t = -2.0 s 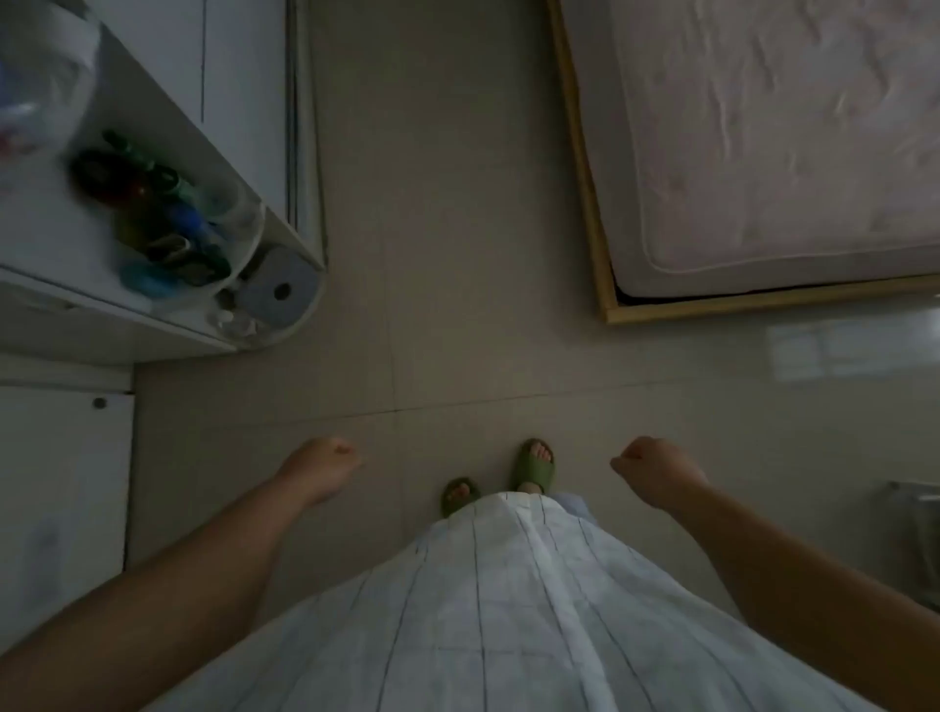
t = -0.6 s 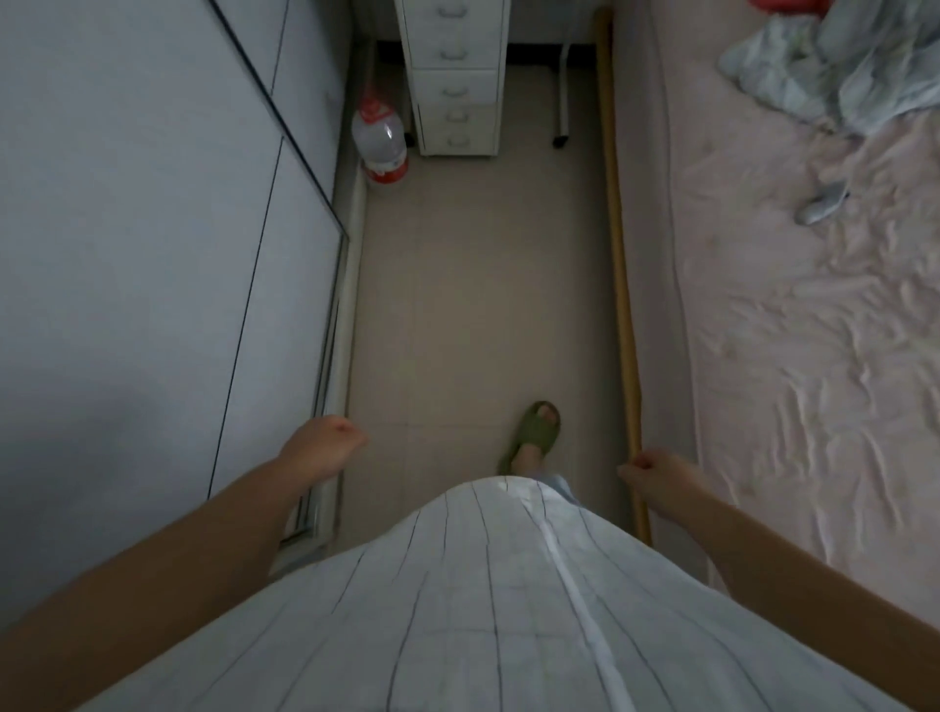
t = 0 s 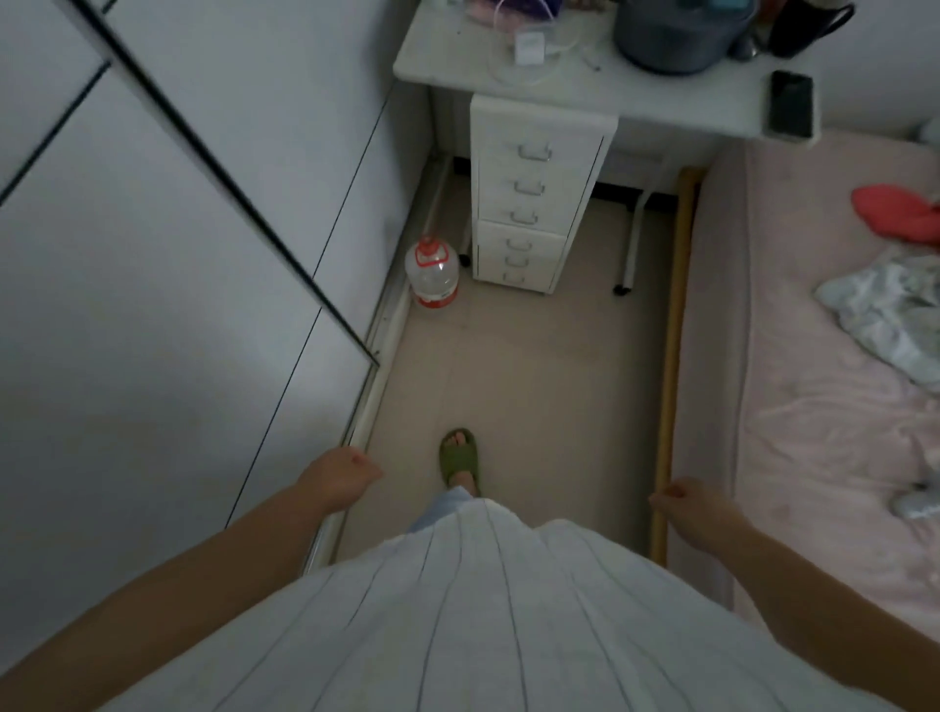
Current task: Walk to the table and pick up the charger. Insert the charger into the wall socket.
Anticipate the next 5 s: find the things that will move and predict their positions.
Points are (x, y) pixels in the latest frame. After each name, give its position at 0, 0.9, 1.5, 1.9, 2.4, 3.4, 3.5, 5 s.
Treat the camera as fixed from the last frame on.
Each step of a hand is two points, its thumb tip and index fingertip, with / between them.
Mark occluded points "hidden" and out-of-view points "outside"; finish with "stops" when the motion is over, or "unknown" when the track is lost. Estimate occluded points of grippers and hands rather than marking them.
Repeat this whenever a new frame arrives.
white charger plug: (530, 48) (530, 48) (530, 48) (520, 48) outside outside outside outside
white charging cable: (555, 48) (555, 48) (555, 48) (555, 48) (531, 15) outside outside (554, 30)
left hand: (378, 467)/(371, 481) (454, 114)/(455, 121) (476, 23)/(460, 25) (469, 49)/(459, 46) outside outside outside outside/(495, 11)
right hand: (652, 495)/(660, 515) (633, 128)/(640, 150) (531, 11)/(539, 3) (517, 33)/(526, 28) outside outside outside outside

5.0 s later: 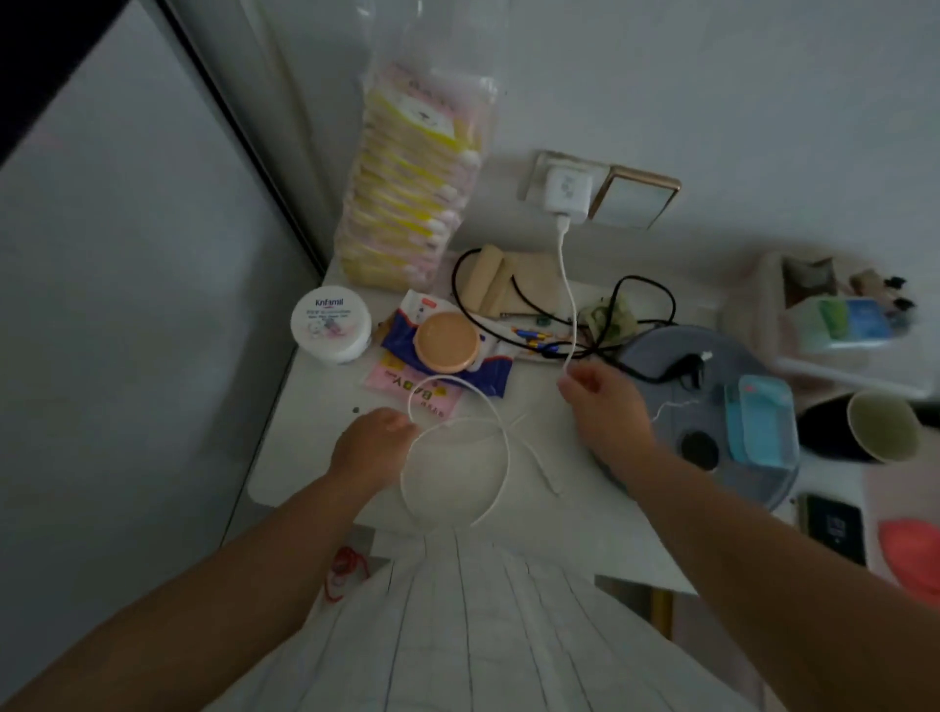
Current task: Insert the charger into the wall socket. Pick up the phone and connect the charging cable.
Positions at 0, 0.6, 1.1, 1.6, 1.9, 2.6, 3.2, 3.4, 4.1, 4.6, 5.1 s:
white charging cable: (502, 423) (501, 431) (504, 460) (573, 520) (668, 591) (746, 617) (699, 576) (711, 582) outside outside outside
black smartphone: (834, 530) (834, 530) (834, 530) (834, 530) (834, 530) (834, 530) (831, 568) (832, 576) outside outside outside
left hand: (412, 424)/(408, 425) (386, 511)/(374, 450) (444, 504)/(423, 442) (734, 642)/(704, 652) outside (906, 646)/(881, 636) (835, 583)/(855, 610) (822, 593)/(852, 618) outside outside outside
right hand: (560, 374)/(561, 369) (538, 486)/(547, 485) (590, 549)/(592, 545) (899, 676)/(906, 675) outside outside (911, 619)/(912, 625) (927, 627)/(924, 633) outside outside outside

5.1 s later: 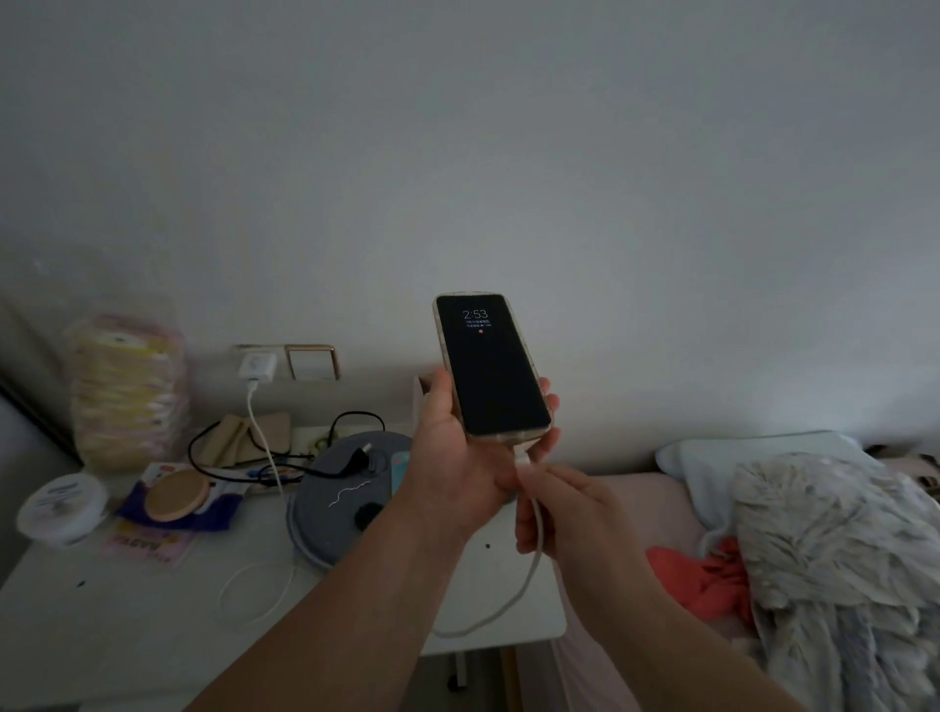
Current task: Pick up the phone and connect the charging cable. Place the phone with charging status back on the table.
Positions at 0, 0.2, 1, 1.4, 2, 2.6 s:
white charging cable: (477, 625) (478, 630) (478, 659) (462, 692) outside outside
black smartphone: (492, 367) (501, 375) (505, 393) (514, 420) (504, 523) (506, 585)
left hand: (448, 367)/(522, 364) (454, 375)/(532, 378) (458, 400)/(533, 403) (479, 419)/(537, 426) (477, 531)/(486, 524) (477, 589)/(480, 585)
right hand: (515, 466)/(496, 497) (516, 474)/(491, 499) (513, 503)/(490, 525) (551, 456)/(544, 427) (525, 543)/(516, 513) (525, 595)/(512, 573)

